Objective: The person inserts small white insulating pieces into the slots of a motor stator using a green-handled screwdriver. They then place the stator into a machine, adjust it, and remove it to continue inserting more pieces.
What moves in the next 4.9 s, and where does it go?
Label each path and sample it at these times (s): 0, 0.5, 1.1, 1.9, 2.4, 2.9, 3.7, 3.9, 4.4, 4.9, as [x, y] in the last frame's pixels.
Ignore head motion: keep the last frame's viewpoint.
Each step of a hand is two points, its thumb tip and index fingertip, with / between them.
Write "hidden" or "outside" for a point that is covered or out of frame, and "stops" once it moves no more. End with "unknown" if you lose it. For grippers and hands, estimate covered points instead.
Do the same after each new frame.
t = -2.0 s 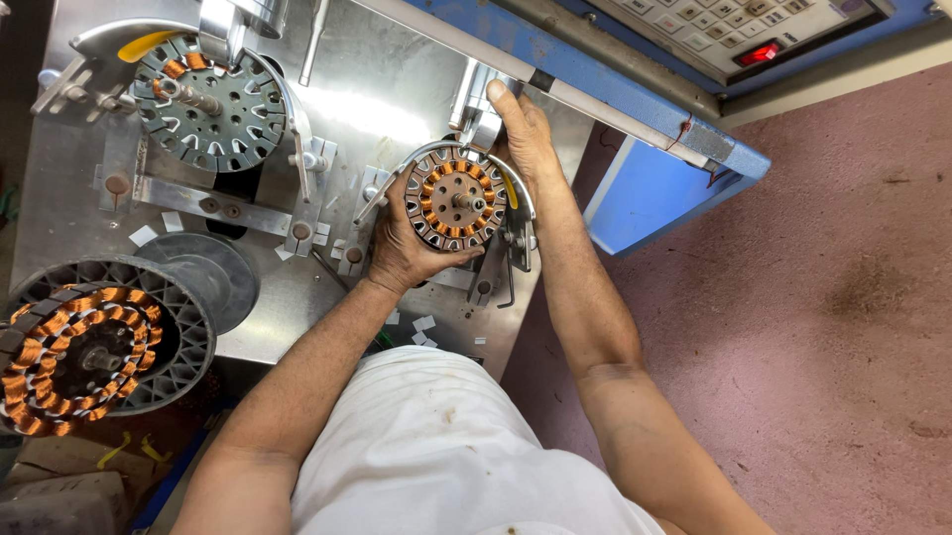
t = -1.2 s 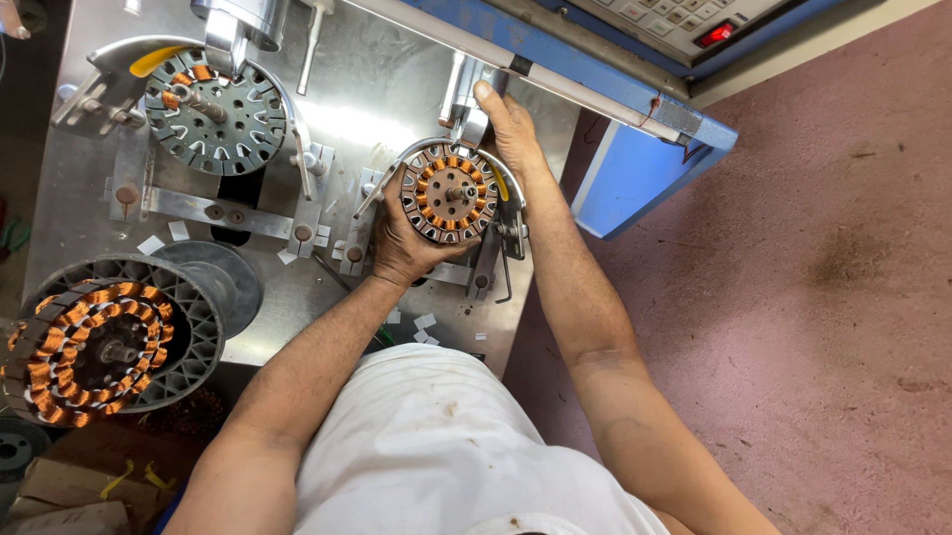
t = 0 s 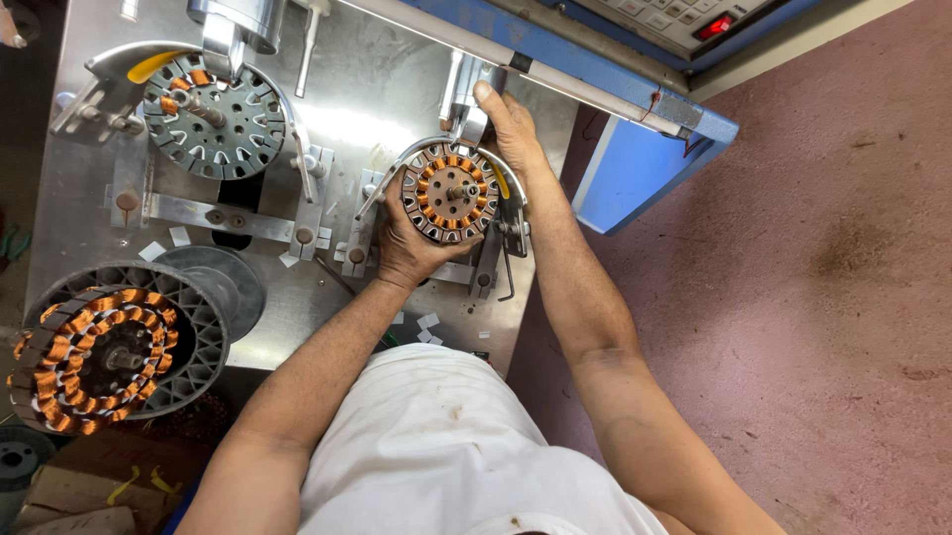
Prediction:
stator with one ring of copper coils and white slot liners: [449, 193] [450, 191] [453, 191] [434, 181] [440, 187] [448, 188] [452, 188] [455, 184] [446, 188] [447, 178]
small metal hex key: [509, 276] [509, 276] [522, 272] [473, 261] [464, 258] [462, 254] [451, 257] [457, 261] stops
left hand: [479, 237]/[408, 167] [479, 241]/[407, 165] [452, 230]/[432, 196] [428, 198]/[420, 186] [415, 195]/[428, 195] [412, 196]/[431, 192] [409, 195]/[431, 189] [402, 192]/[428, 188] [403, 192]/[424, 187] [411, 191]/[425, 189]
right hand: [484, 88]/[475, 85] [490, 84]/[479, 87] [517, 273]/[525, 262] [464, 265]/[466, 252] [459, 261]/[460, 250] [461, 268]/[463, 251] [447, 254]/[446, 251] [442, 275]/[462, 259] [455, 270]/[465, 275] [463, 264]/[465, 282]

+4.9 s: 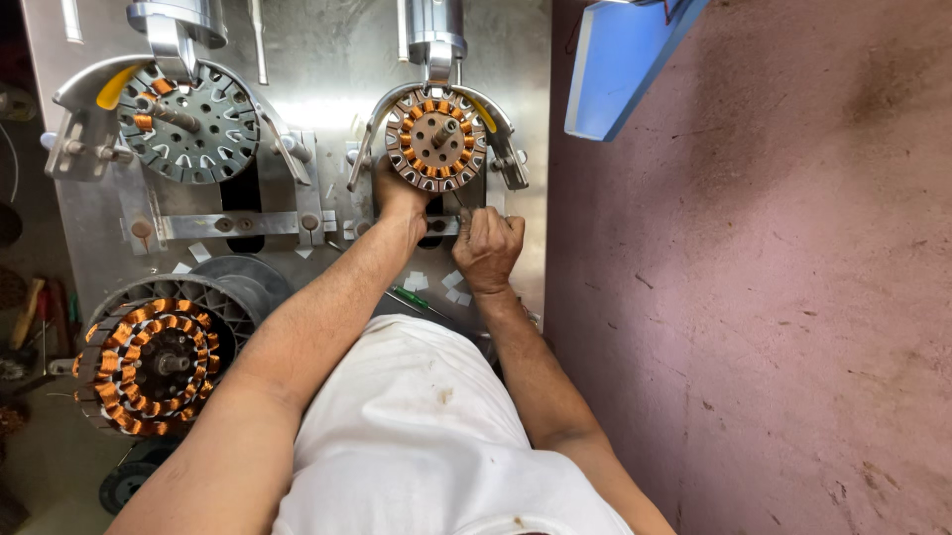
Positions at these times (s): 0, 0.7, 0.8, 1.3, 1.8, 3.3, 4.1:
small metal hex key: [460, 210] [545, 219] [537, 214] [515, 218] stops
left hand: [404, 161]/[418, 157] [418, 129]/[403, 111] [425, 89]/[404, 69] [419, 113]/[420, 112] [423, 174]/[424, 178] [444, 189]/[445, 195] [475, 207]/[471, 207]
right hand: [466, 212]/[473, 230] [564, 231]/[556, 244] [559, 223]/[552, 237] [518, 279]/[525, 266] [509, 322]/[524, 295] [501, 307]/[519, 269] [478, 167]/[462, 164]

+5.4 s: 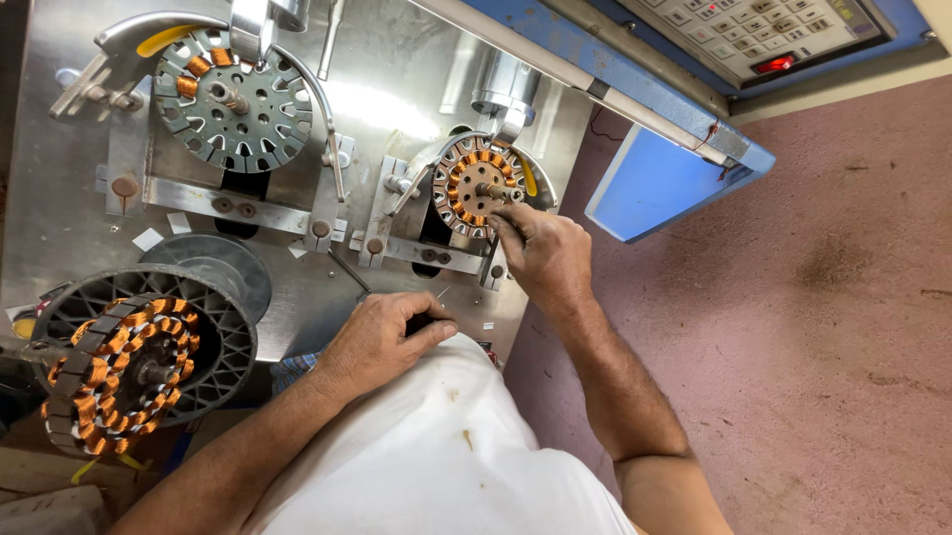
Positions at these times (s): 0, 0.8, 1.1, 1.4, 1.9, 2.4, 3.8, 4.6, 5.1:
stator with two rings of copper coils: [123, 373] [123, 373] [123, 373] [123, 373] [123, 373] [123, 373] [123, 373] [123, 373] [163, 363]
left hand: [454, 331]/[443, 324] [430, 321]/[427, 317] [430, 323]/[425, 317] [429, 323]/[425, 317] [432, 327]/[428, 321] [434, 329]/[429, 321] [408, 454]/[403, 435] outside [107, 521]/[55, 352]
right hand: [494, 219]/[499, 215] [518, 212]/[526, 220] [531, 178]/[539, 189] [498, 196]/[509, 203] [530, 182]/[539, 192] [506, 176]/[528, 194] [505, 356]/[512, 353] [487, 310]/[499, 301] [369, 344]/[381, 327]

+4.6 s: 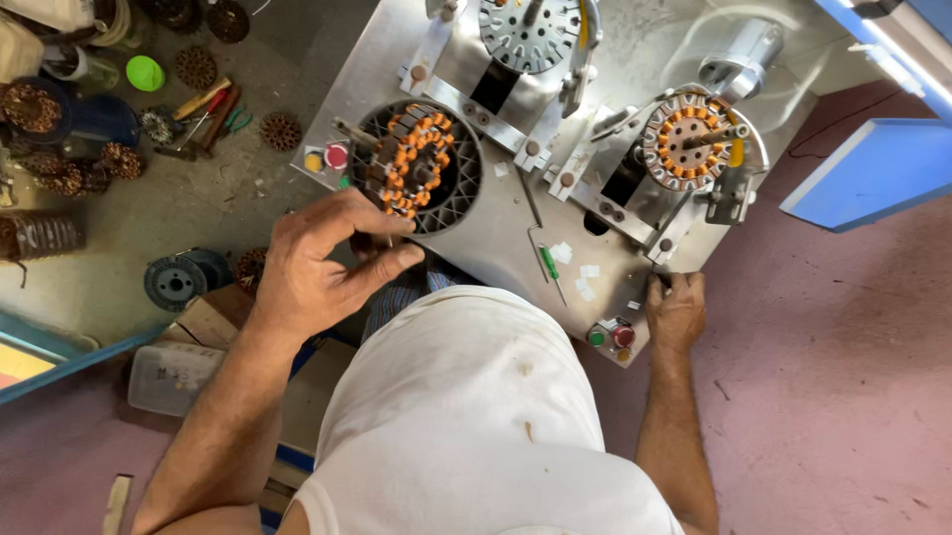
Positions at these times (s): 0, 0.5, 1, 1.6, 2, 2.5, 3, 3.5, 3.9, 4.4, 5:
stator with two rings of copper coils: [412, 160] [438, 167] [426, 159] [423, 152] [418, 153] [413, 149] [411, 143] stops
green-handled screwdriver: [552, 269] [554, 250] [548, 246] [498, 225] [427, 225] [457, 199] [447, 219] [445, 211] [438, 176] [455, 187] [469, 135]
left hand: [419, 256]/[402, 227] [393, 240]/[442, 86] [406, 231]/[415, 101] [384, 171]/[411, 104] [380, 166]/[413, 115] [378, 165]/[403, 117] [377, 161]/[403, 114] [379, 165]/[407, 107] [379, 193]/[364, 130] [383, 189]/[368, 142] [388, 186]/[370, 144]
right hand: [653, 281]/[668, 277] [545, 262]/[560, 250] [545, 254]/[560, 242] [475, 220]/[509, 209] [407, 197]/[432, 201] [424, 179]/[457, 179] [418, 191]/[442, 203] [416, 180]/[435, 191] [411, 155]/[436, 154] [424, 158]/[440, 156] [430, 141]/[469, 117]

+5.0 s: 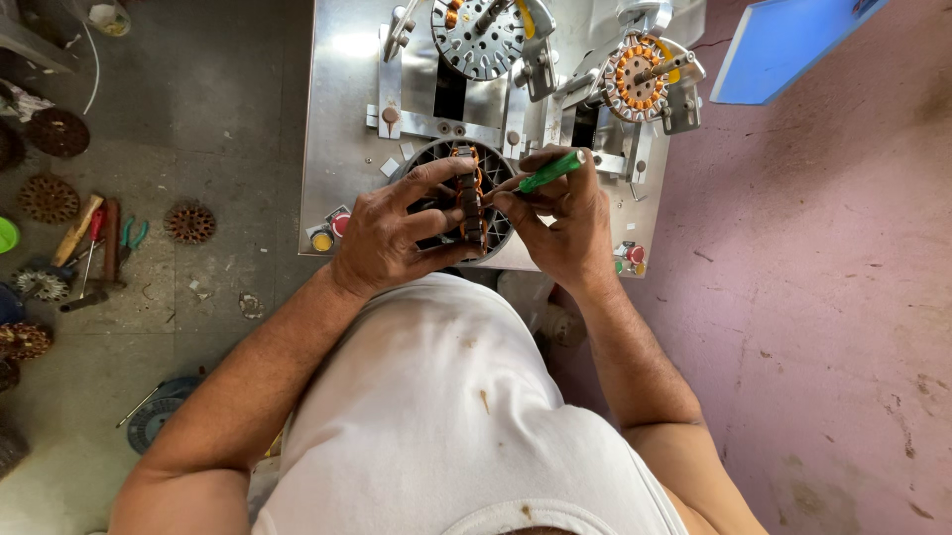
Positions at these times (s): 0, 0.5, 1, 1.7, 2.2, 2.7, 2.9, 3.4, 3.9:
stator with two rings of copper coils: [470, 199] [463, 200] [418, 207] [413, 210] [434, 184] stops
green-handled screwdriver: [537, 177] [570, 209] [504, 228] stops
left hand: [482, 251]/[458, 223] [476, 252]/[455, 211] [463, 282]/[445, 170] [471, 302]/[417, 234] [493, 287]/[459, 259] [512, 296]/[497, 273] [536, 302]/[527, 285] [512, 274]/[503, 264] [471, 259]/[466, 252]
right hand: [502, 196]/[534, 163] [529, 213]/[553, 199] [529, 250]/[534, 238] [618, 268]/[626, 257] [605, 274]/[610, 267] [611, 262]/[618, 257] [608, 250]/[616, 244] [523, 271]/[531, 244] [488, 257]/[493, 234]

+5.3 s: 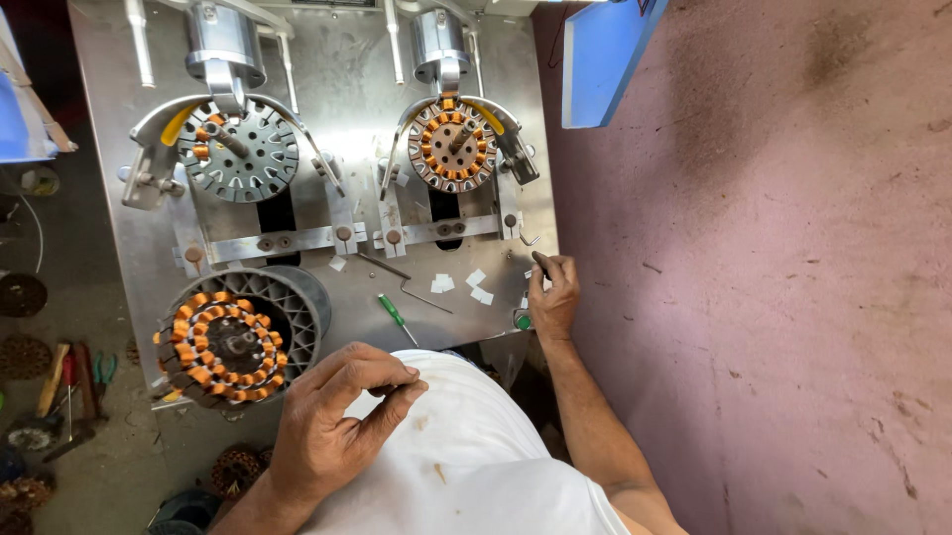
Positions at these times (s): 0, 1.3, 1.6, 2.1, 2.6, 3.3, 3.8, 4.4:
stator with two rings of copper coils: [223, 348] [223, 348] [223, 348] [223, 348] [223, 348] [223, 348] [223, 354] [255, 351]
small white insulating piece: hidden hidden hidden hidden hidden hidden [292, 374] [220, 402]
left hand: [421, 388]/[404, 376] [482, 294]/[470, 283] [483, 297]/[471, 283] [483, 297]/[471, 283] [486, 295]/[473, 284] [399, 389]/[376, 378] [145, 408]/[96, 353] [197, 433]/[139, 356]
right hand: [536, 265]/[536, 253] [512, 273]/[521, 252] [512, 273]/[521, 252] [513, 271]/[522, 252] [514, 272]/[523, 251] [519, 259]/[518, 247] [304, 381]/[298, 366] [232, 408]/[222, 400]

